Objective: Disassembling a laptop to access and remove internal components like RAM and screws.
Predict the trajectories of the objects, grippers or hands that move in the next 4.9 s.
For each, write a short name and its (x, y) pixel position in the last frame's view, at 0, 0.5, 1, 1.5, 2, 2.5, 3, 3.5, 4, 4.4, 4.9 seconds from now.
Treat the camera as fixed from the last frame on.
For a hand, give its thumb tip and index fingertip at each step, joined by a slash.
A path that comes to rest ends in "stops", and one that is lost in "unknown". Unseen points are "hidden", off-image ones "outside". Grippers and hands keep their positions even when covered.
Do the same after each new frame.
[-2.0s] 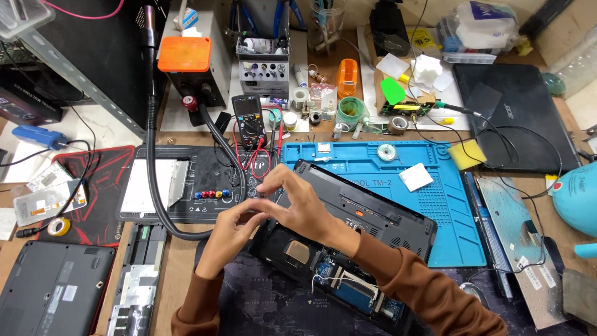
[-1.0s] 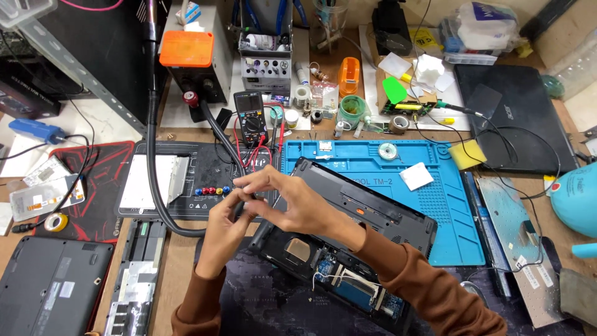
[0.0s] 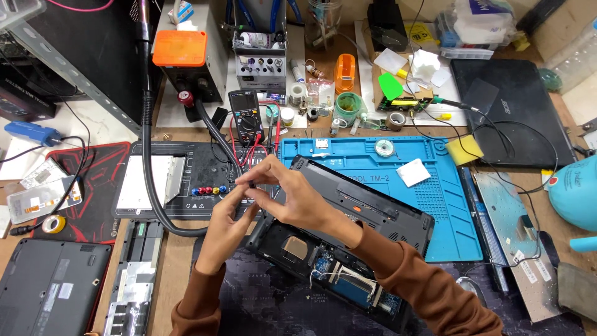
dark blue precision screwdriver: (250, 188) (249, 189) (250, 189) (250, 189) (248, 191) (237, 199) (262, 183) (334, 144) (385, 133) (379, 133) (370, 141)
left hand: (260, 203)/(265, 191) (259, 200)/(266, 196) (263, 200)/(266, 199) (259, 201)/(264, 194) (260, 202)/(261, 199) (266, 224)/(260, 214) (267, 211)/(268, 207) (291, 187)/(293, 186) (291, 146)/(290, 144) (293, 145)/(290, 142) (288, 147)/(297, 148)
right hand: (249, 193)/(245, 178) (251, 190)/(246, 178) (250, 192)/(244, 177) (250, 194)/(245, 177) (245, 195)/(237, 180) (239, 206)/(228, 189) (258, 182)/(256, 162) (332, 145)/(349, 120) (390, 129)/(418, 108) (380, 132)/(405, 112) (372, 140)/(396, 118)

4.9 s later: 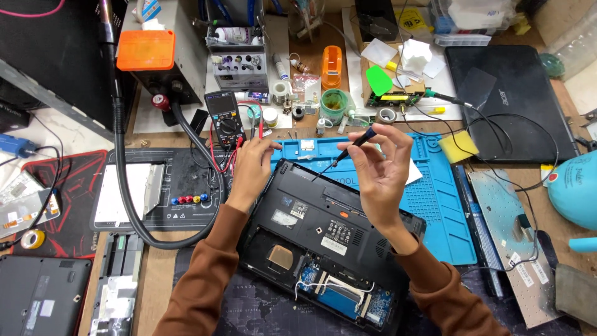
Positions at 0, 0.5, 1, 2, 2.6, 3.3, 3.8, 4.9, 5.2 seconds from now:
dark blue precision screwdriver: (349, 150) (334, 159) (369, 168) (374, 177) (375, 177) (372, 172) (374, 171) (373, 176) (372, 176)
left hand: (271, 151)/(280, 152) (278, 177)/(290, 174) (328, 196)/(339, 192) (356, 193)/(356, 190) stops
right hand: (352, 149)/(377, 125) (342, 153)/(363, 132) (367, 163)/(384, 142) (366, 169)/(382, 162) (374, 165)/(392, 160) (373, 165)/(380, 155) (366, 170)/(381, 159) (373, 172)/(384, 163) (375, 171)/(386, 163)

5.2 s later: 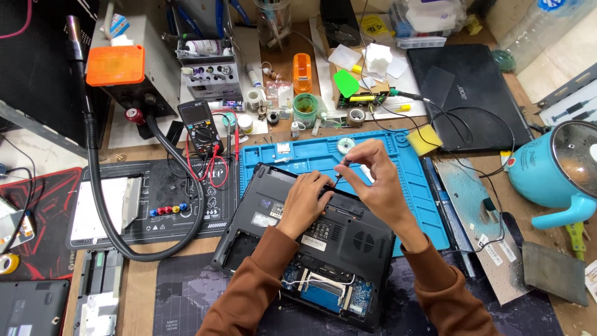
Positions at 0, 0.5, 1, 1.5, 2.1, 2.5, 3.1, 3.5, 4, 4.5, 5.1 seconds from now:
dark blue precision screwdriver: (340, 171) (343, 167) (357, 154) (360, 150) (371, 153) (367, 157) stops
left hand: (331, 194)/(331, 188) (332, 194)/(332, 187) (329, 183)/(329, 180) (321, 174)/(323, 173) (248, 144)/(247, 144) (248, 155)/(250, 156) (244, 156)/(247, 155) (242, 158)/(245, 154) (250, 155)/(249, 150) (254, 154)/(251, 150) (246, 152)/(248, 147)
right hand: (343, 166)/(352, 157) (346, 165)/(351, 146) (364, 150)/(381, 130) (370, 146)/(393, 127) (384, 151)/(412, 136) (375, 157)/(399, 143) stops

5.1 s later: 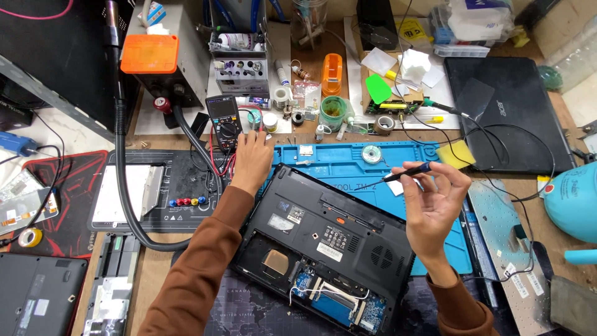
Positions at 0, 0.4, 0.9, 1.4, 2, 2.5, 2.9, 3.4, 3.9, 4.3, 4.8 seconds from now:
dark blue precision screwdriver: (395, 176) (399, 177) (379, 170) (335, 158) (300, 153) (299, 151) (295, 148) (292, 149) (297, 148) (288, 152) (289, 147)
left hand: (268, 151)/(270, 146) (267, 150)/(268, 141) (289, 157)/(282, 161) (291, 173)/(301, 168) (290, 173)/(298, 165) stops
right hand: (405, 176)/(434, 164) (411, 178)/(441, 165) (384, 168)/(411, 151) (344, 153)/(362, 133) (306, 149)/(313, 128) (299, 147)/(308, 131) (287, 141)/(301, 128) (284, 140)/(291, 130) (289, 139)/(305, 129) (279, 146)/(284, 131) (285, 135)/(288, 127)

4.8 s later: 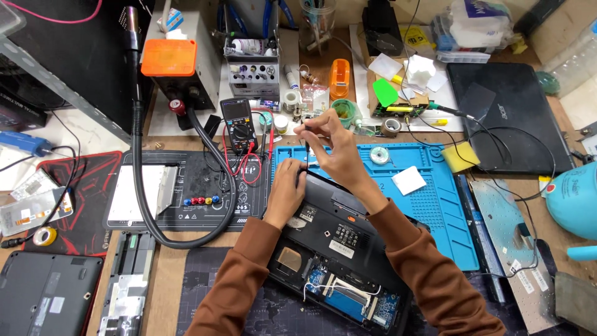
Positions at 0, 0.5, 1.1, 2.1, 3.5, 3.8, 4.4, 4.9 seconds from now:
dark blue precision screwdriver: (307, 147) (313, 148) (312, 150) (437, 199) (458, 205) (454, 203) stops
left hand: (303, 173)/(306, 169) (305, 174)/(308, 169) (304, 174)/(308, 169) (389, 207)/(399, 198) (443, 210)/(450, 206) (455, 217)/(447, 204) (447, 207)/(444, 206) (443, 210)/(432, 206)
right hand: (302, 135)/(306, 127) (308, 136)/(316, 126) (308, 138)/(314, 130) (442, 195)/(467, 180) (460, 200)/(467, 193) (459, 199)/(471, 194) (462, 196)/(469, 188) (448, 205)/(465, 194)

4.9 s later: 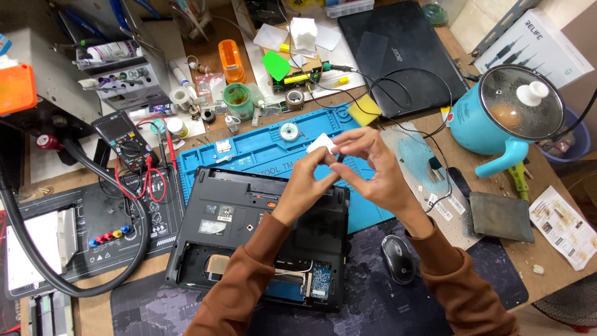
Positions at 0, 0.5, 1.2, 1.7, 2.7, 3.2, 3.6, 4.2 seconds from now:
dark blue precision screwdriver: (337, 161) (339, 165) (338, 161) (340, 162) (322, 145) (258, 137) (217, 143) (223, 147)
left hand: (343, 170)/(334, 169) (349, 177)/(341, 167) (343, 169)/(334, 166) (351, 180)/(336, 164) (300, 174)/(300, 172) (238, 169)/(238, 169) (179, 164)/(176, 163) (204, 150)/(199, 152)
right hand: (334, 166)/(343, 151) (340, 161)/(349, 151) (336, 166)/(347, 149) (341, 162)/(347, 142) (335, 139)/(359, 113) (272, 126)/(295, 103) (229, 135)/(247, 112) (233, 142)/(252, 121)

